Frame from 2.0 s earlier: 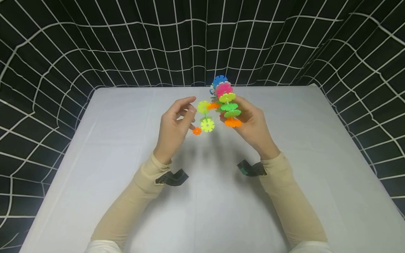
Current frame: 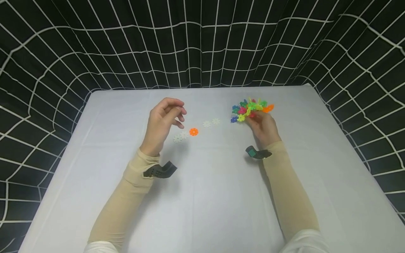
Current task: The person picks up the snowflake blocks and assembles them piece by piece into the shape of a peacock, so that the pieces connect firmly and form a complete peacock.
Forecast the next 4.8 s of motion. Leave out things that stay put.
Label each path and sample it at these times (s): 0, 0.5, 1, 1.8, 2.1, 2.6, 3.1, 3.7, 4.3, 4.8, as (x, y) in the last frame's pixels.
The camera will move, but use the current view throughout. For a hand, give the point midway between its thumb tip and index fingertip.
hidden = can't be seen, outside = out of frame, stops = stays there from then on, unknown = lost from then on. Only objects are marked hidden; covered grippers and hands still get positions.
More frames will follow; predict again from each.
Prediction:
orange snowflake disc: (194, 131) (194, 131) (194, 131) (194, 131) (193, 132) (200, 142) (206, 129) (203, 127) (203, 127) (202, 130)
white snowflake disc: (177, 138) (177, 138) (177, 138) (178, 138) (178, 138) (192, 130) (196, 130) (197, 130) (198, 131) (200, 134)
left hand: (185, 106) (175, 103) (168, 104) (181, 137) (180, 140) (196, 135) (200, 133) (201, 132) stops
right hand: (258, 108) (255, 117) (255, 125) (205, 139) (200, 141) (205, 144) (213, 130) (212, 128) (209, 128) (209, 132)

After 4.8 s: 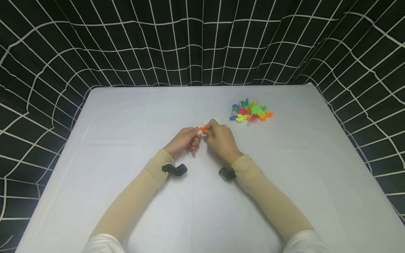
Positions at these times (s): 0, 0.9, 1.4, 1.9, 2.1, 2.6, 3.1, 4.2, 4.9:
orange snowflake disc: (203, 129) (200, 126) (200, 126) (200, 125) (200, 125) (199, 125) (199, 125) (200, 121) (199, 121)
white snowflake disc: (201, 133) (194, 128) stops
white snowflake disc: (216, 120) (216, 120) (216, 120) (217, 122) (220, 122) (223, 126) (210, 137) (200, 130) (200, 129)
left hand: (203, 133) (199, 128) stops
right hand: (210, 131) (223, 130) (222, 127) (222, 128) (225, 124) (222, 129) (215, 136) (208, 134) (208, 133)

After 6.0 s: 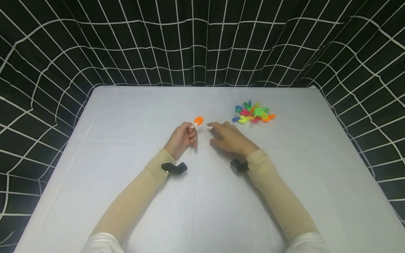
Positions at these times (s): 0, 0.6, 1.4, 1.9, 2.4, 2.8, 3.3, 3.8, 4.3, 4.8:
orange snowflake disc: (199, 121) (204, 126) (200, 122) (196, 120) (192, 121) (195, 124) (193, 126) (189, 119) (178, 112) (186, 117)
white snowflake disc: (194, 126) (197, 128) (196, 126) (193, 125) (195, 127) (198, 128) (197, 129) (192, 124) (182, 118) (190, 121)
white snowflake disc: (210, 126) (211, 131) (213, 139) (209, 130) (209, 127) (209, 129) (207, 131) (202, 128) (192, 118) (199, 122)
white snowflake disc: (196, 130) (199, 131) (200, 132) (198, 130) (200, 129) (203, 131) (202, 133) (197, 127) (186, 120) (193, 124)
left hand: (196, 127) (198, 131) (201, 128) (197, 124) (202, 128) (205, 130) (205, 131) (198, 125) (189, 118) (196, 122)
right hand: (213, 133) (213, 135) (216, 140) (211, 134) (211, 131) (212, 133) (210, 133) (209, 132) (211, 133) (206, 148)

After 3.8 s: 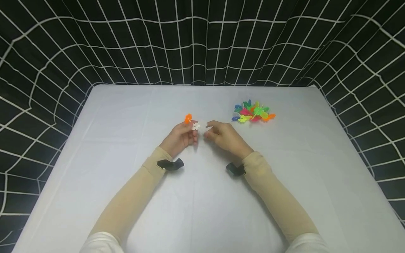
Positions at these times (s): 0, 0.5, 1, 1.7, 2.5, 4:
orange snowflake disc: (188, 118) (177, 111) (185, 116) (188, 125) (190, 123) (194, 120)
white snowflake disc: (192, 124) (182, 117) (189, 121) (190, 125) (192, 126) (195, 126)
white snowflake disc: hidden hidden (195, 143) (204, 143) (204, 130) (203, 131)
white snowflake disc: (202, 127) (191, 117) (199, 122) (198, 122) (201, 123) (203, 124)
white snowflake disc: (196, 126) (185, 119) (192, 124) (196, 125) (198, 126) (200, 127)
left hand: (198, 124) (188, 118) (196, 122) (198, 124) stops
right hand: (208, 131) (211, 133) (206, 147) (208, 146) (208, 132) (208, 132)

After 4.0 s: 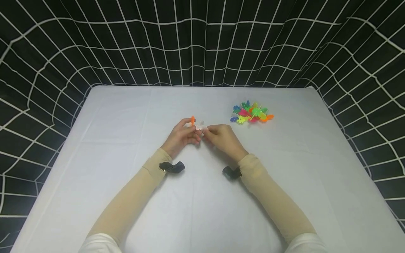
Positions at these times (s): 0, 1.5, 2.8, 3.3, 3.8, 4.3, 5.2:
multicolored snowflake block peacock: (251, 113) (247, 115) (245, 103) (237, 107) (232, 115) (227, 120) (222, 124)
orange snowflake disc: (192, 121) (199, 122) (197, 117) (194, 105) (207, 113) (210, 117) (209, 120)
white snowflake disc: (194, 126) (193, 125) (191, 119) (187, 109) (198, 115) (200, 118) (199, 119)
white snowflake disc: (202, 131) (202, 137) (200, 131) (200, 122) (205, 132) (203, 136) (200, 135)
white snowflake disc: (199, 127) (199, 131) (196, 126) (195, 117) hidden hidden hidden
left hand: (200, 125) (200, 128) (199, 122) (197, 113) (205, 119) (208, 121) (207, 122)
right hand: (206, 132) (256, 116) (246, 104) (241, 105) (234, 111) (232, 117) (229, 118)

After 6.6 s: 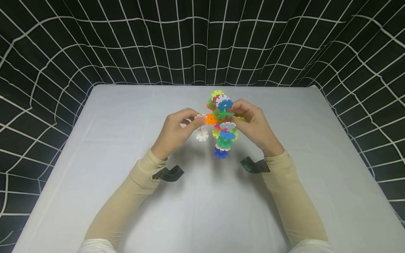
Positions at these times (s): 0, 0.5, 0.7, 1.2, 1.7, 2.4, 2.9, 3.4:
multicolored snowflake block peacock: (222, 124) (216, 119) (217, 113) (215, 118) (211, 124) (208, 126) stops
orange snowflake disc: (211, 119) (206, 113) (212, 104) (212, 110) (206, 117) hidden hidden hidden
white snowflake disc: (201, 118) (198, 111) (205, 101) (208, 106) hidden hidden hidden hidden
white snowflake disc: (202, 135) (198, 126) (201, 115) hidden hidden hidden hidden hidden
left hand: (209, 121) (200, 108) (191, 103) (197, 113) (200, 131) (194, 125) (192, 123) (187, 118)
right hand: (231, 115) (225, 112) (229, 108) (225, 114) (221, 119) (219, 125) (221, 141) (221, 142)

